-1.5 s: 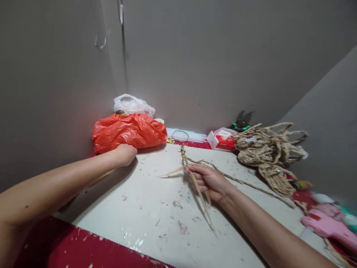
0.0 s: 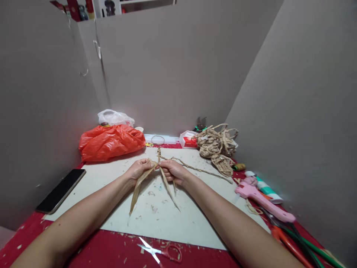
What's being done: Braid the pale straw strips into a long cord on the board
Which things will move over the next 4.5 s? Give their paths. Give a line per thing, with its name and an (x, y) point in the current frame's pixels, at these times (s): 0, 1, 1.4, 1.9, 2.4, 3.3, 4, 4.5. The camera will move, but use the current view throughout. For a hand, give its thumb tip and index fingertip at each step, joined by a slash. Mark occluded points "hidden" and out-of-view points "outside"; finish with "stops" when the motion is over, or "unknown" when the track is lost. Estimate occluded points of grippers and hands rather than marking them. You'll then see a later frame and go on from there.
wide tapered pale husk: (140, 182) (138, 187) (138, 188) (108, 154) (98, 162) stops
left hand: (156, 165)/(154, 167) (156, 167)/(151, 168) (154, 161)/(151, 164) (120, 133)/(116, 137) (139, 156)/(133, 162) (155, 162)/(154, 164) (157, 165)/(153, 165) (158, 163)/(154, 164)

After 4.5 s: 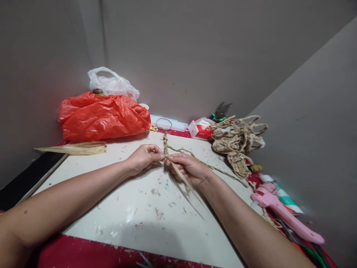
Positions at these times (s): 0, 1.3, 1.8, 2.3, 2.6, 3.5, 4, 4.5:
left hand: (169, 157)/(161, 156) (164, 164)/(160, 167) (162, 159)/(161, 164) (165, 159)/(160, 165) (165, 162)/(159, 165) (164, 162)/(161, 167) (166, 160)/(160, 165) (167, 162)/(162, 167)
right hand: (168, 159)/(169, 164) (165, 159)/(167, 166) (163, 162)/(165, 167) (164, 164)/(167, 170) (164, 166)/(169, 172) (162, 166)/(163, 178) (162, 163)/(170, 177) (162, 159)/(171, 168)

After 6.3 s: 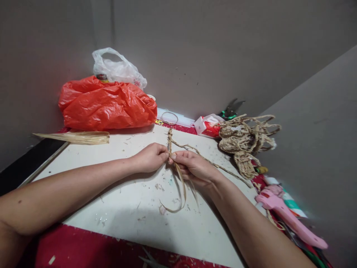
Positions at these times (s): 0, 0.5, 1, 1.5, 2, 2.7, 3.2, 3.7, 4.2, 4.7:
wide tapered pale husk: (80, 138) (80, 138) (80, 138) (80, 138) (80, 138) (80, 138) (80, 138) (80, 138) (80, 138) (103, 150)
left hand: (169, 157)/(170, 164) (169, 157)/(164, 162) (169, 158)/(166, 165) (171, 158)/(164, 161) (175, 156)/(164, 161) (167, 159)/(164, 167) (163, 173)/(164, 175) (169, 149)/(166, 154) (161, 155)/(161, 162) (106, 138)/(101, 137)
right hand: (170, 156)/(173, 163) (171, 160)/(176, 169) (166, 162)/(168, 173) (160, 175)/(168, 187) (170, 152)/(170, 160) (168, 160)/(174, 168) (166, 157)/(176, 169) (170, 154)/(171, 162) (170, 156)/(174, 164) (173, 153)/(176, 162)

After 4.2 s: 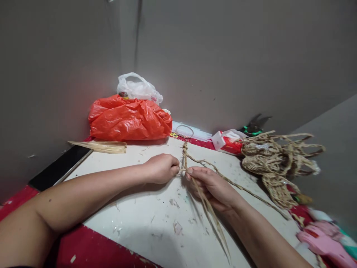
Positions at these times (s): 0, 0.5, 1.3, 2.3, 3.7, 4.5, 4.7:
braid of pale straw strips: (185, 167) (188, 167) (192, 162) (186, 163) stops
wide tapered pale husk: (103, 147) (123, 160) (170, 190) (164, 197) (131, 143) (130, 155) (130, 155)
left hand: (178, 169)/(177, 176) (125, 148)/(121, 146) (188, 164)/(185, 164) (188, 173)/(182, 164) (152, 126)/(152, 122) (187, 168)/(184, 166) (189, 164)/(184, 166)

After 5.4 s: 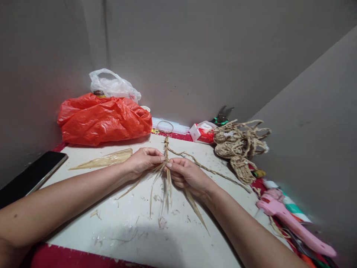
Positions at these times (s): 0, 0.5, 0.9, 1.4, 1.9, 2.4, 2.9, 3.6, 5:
left hand: (170, 160)/(163, 160) (171, 165)/(160, 163) (168, 166)/(163, 165) (164, 166)/(162, 168) (166, 168)/(162, 169) (168, 168)/(163, 169) (166, 169)/(162, 171) (169, 166)/(163, 168) (162, 168)/(164, 171)
right hand: (167, 164)/(173, 170) (163, 169)/(168, 174) (168, 167)/(172, 171) (169, 167)/(172, 171) (164, 168)/(173, 174) (166, 171)/(172, 179) (169, 172)/(173, 182) (159, 182)/(161, 193) (162, 164)/(170, 177)

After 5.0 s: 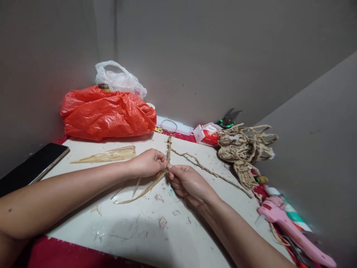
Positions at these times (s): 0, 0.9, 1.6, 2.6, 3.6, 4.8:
left hand: (166, 167)/(167, 170) (169, 187)/(185, 173) (171, 168)/(167, 176) (166, 171)/(164, 176) (173, 168)/(163, 171) (161, 183)/(162, 183)
right hand: (166, 164)/(173, 177) (166, 172)/(170, 179) (167, 170)/(169, 178) unknown

